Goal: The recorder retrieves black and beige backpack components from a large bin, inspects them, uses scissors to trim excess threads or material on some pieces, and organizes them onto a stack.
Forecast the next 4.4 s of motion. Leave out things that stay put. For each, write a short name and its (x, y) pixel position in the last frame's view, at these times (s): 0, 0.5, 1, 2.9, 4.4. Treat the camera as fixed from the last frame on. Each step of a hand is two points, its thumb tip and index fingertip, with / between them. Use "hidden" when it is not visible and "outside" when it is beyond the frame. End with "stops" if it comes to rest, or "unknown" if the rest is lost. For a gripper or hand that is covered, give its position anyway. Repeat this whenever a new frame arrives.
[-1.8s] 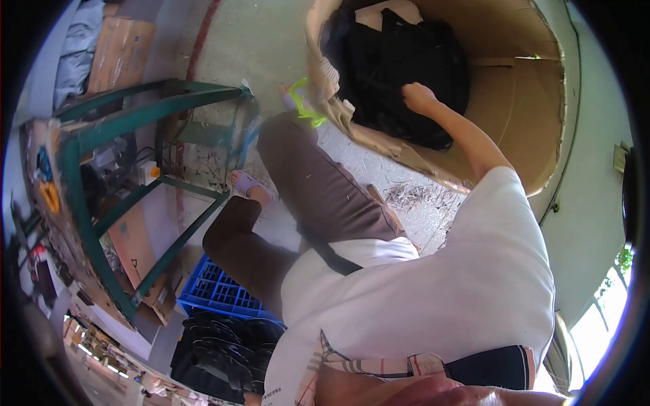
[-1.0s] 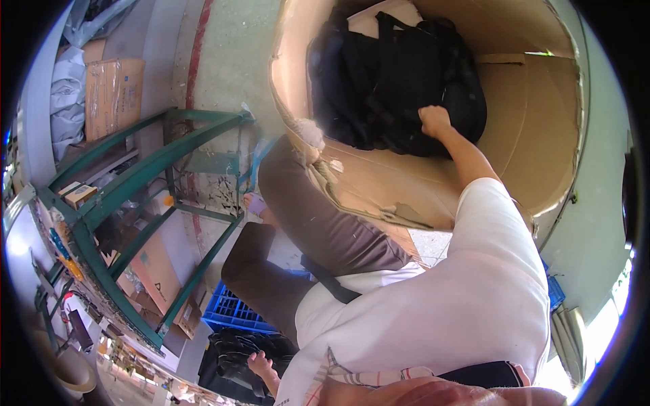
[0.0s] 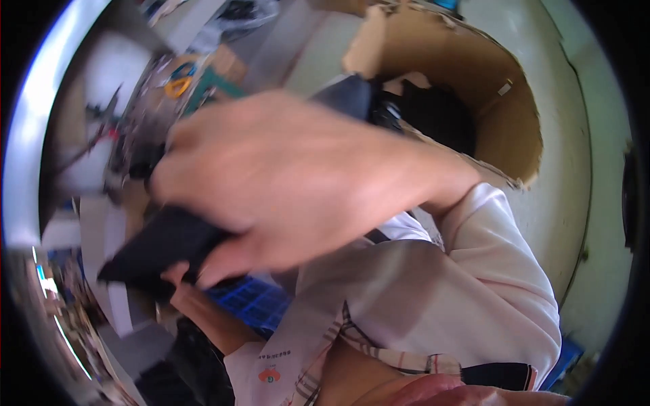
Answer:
black and beige backpack panel: (239, 193) (205, 239) (178, 329) (135, 202) (155, 191)
left hand: (186, 252)/(148, 227) (177, 286)/(162, 283) (204, 299)/(143, 311) (102, 242)/(105, 240) (122, 229)/(123, 225)
right hand: (219, 255)/(201, 196) (244, 183)/(231, 172) (191, 242)/(172, 233) (162, 140)/(162, 141) (183, 162)/(182, 157)

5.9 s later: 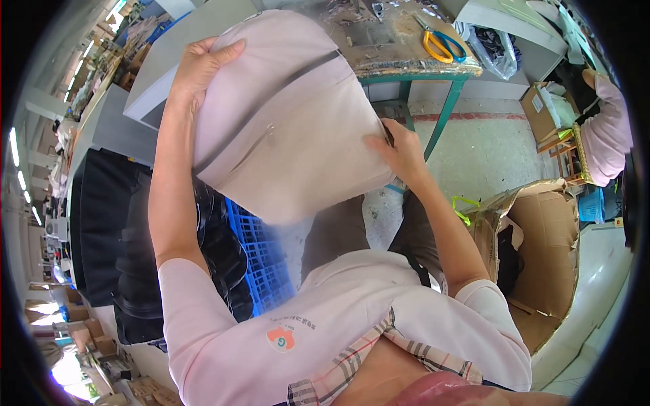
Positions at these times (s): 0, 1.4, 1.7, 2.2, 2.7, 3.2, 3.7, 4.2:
black and beige backpack panel: (289, 120) (343, 88) (348, 95) (315, 176) (234, 163) (291, 94) (315, 78) (319, 77)
left hand: (246, 48)/(242, 47) (288, 16)/(279, 21) (288, 24)/(273, 27) (256, 191)/(248, 154) (155, 211)/(161, 188) (221, 157)/(230, 135) (253, 131)/(258, 114) (266, 130)/(271, 113)
right hand: (368, 142)/(379, 124) (405, 81)/(410, 76) (410, 89)/(414, 80) (302, 120)/(303, 98) (332, 247)/(319, 227) (389, 101)/(386, 100) (397, 53)/(396, 55) (408, 53)/(406, 55)

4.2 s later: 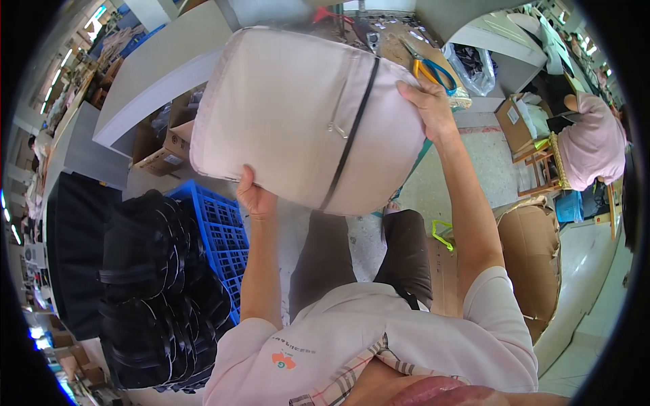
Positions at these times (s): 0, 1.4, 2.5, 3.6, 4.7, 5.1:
black and beige backpack panel: (307, 120) (210, 265) (146, 249) (135, 248) stops
black and beige backpack panel: hidden hidden hidden (473, 289) (482, 236) (306, 161)
left hand: (244, 169)/(248, 149) (148, 301)/(135, 284) (131, 284)/(120, 284) (294, 265)/(281, 256) (371, 186)/(379, 167) (221, 127)/(225, 122)
right hand: (400, 86)/(396, 88) (295, 305)/(278, 273) (445, 235)/(446, 226) (451, 284)/(450, 286) (514, 307)/(517, 271) (354, 179)/(350, 162)

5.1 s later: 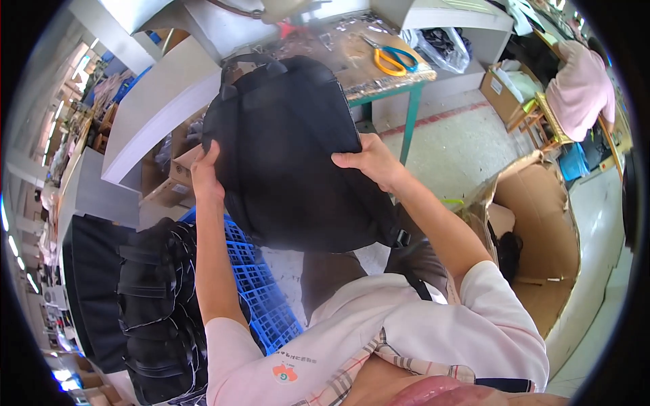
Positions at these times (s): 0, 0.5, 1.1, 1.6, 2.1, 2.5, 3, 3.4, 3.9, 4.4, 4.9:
black and beige backpack panel: (292, 157) (292, 136) (257, 193) (249, 191) (232, 113) (240, 98) (256, 125) (239, 245) (236, 228) (260, 155) (289, 131)
left hand: (215, 142)/(219, 138) (215, 119)/(218, 121) (194, 214)/(199, 206) (130, 175)/(127, 143) (195, 67)/(191, 50) (218, 44)/(216, 30) (245, 55)/(239, 48) (236, 250)/(223, 248) (205, 225)/(192, 225) (187, 153)/(178, 147) (221, 96)/(212, 90)
right hand: (334, 161)/(330, 149) (325, 118)/(323, 109) (295, 210)/(287, 196) (326, 171)/(317, 140) (305, 100)/(304, 100) (312, 93)/(311, 96) (337, 101)/(334, 100) (273, 232)/(260, 178) (300, 204)/(278, 179) (349, 137)/(341, 119) (372, 125)/(370, 114)

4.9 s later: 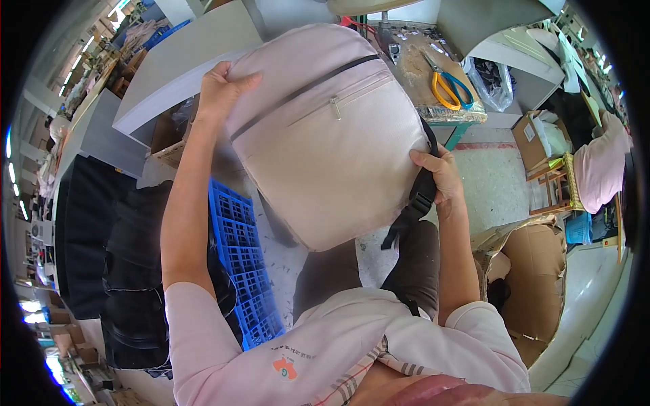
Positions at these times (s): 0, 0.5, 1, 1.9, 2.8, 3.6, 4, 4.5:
black and beige backpack panel: (327, 137) (337, 137) (328, 132) (259, 206) (323, 143) (319, 110) (329, 117) (333, 122)
left hand: (260, 78)/(251, 68) (275, 77)/(265, 67) (259, 70)/(248, 60) (210, 208)/(204, 186) (235, 109)/(237, 89) (263, 45)/(260, 34) (290, 45)/(283, 36) (303, 45)/(296, 31)
right hand: (414, 155)/(414, 142) (421, 159)/(421, 148) (414, 145)/(413, 134) (358, 224)/(357, 217) (394, 116)/(392, 109) (400, 89)/(400, 86) (419, 102)/(415, 98) (426, 100)/(421, 96)

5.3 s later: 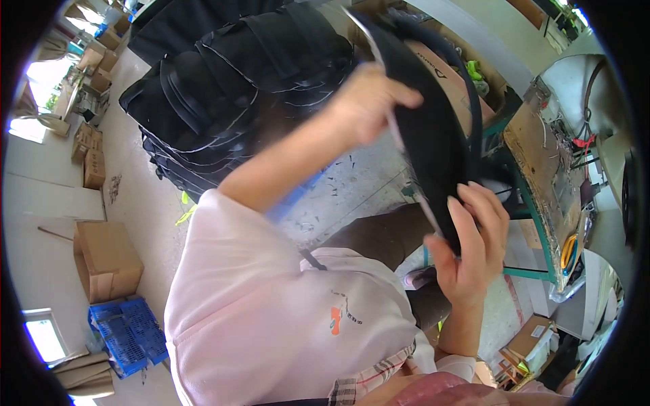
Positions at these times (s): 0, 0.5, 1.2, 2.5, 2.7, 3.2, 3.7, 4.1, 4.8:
black and beige backpack panel: (427, 132) (256, 52) (282, 49) (292, 40) stops
black and beige backpack panel: hidden hidden hidden (410, 335) (410, 335) (412, 338) (449, 382) (444, 336) (437, 248)
left hand: (411, 94)/(414, 83) (204, 39)/(205, 32) (236, 43)/(213, 43) (363, 196)/(359, 190) (368, 199)/(364, 193) (358, 186)/(356, 182) (501, 319)/(493, 314) (493, 361)/(494, 349) (424, 163)/(446, 146)
right hand: (443, 225)/(460, 205) (472, 256)/(479, 249) (455, 295)/(463, 292) (411, 350)/(416, 360) (409, 350)/(415, 360) (453, 337)/(445, 333) (469, 385)/(474, 382) (464, 371)/(476, 360) (448, 373)/(460, 351)

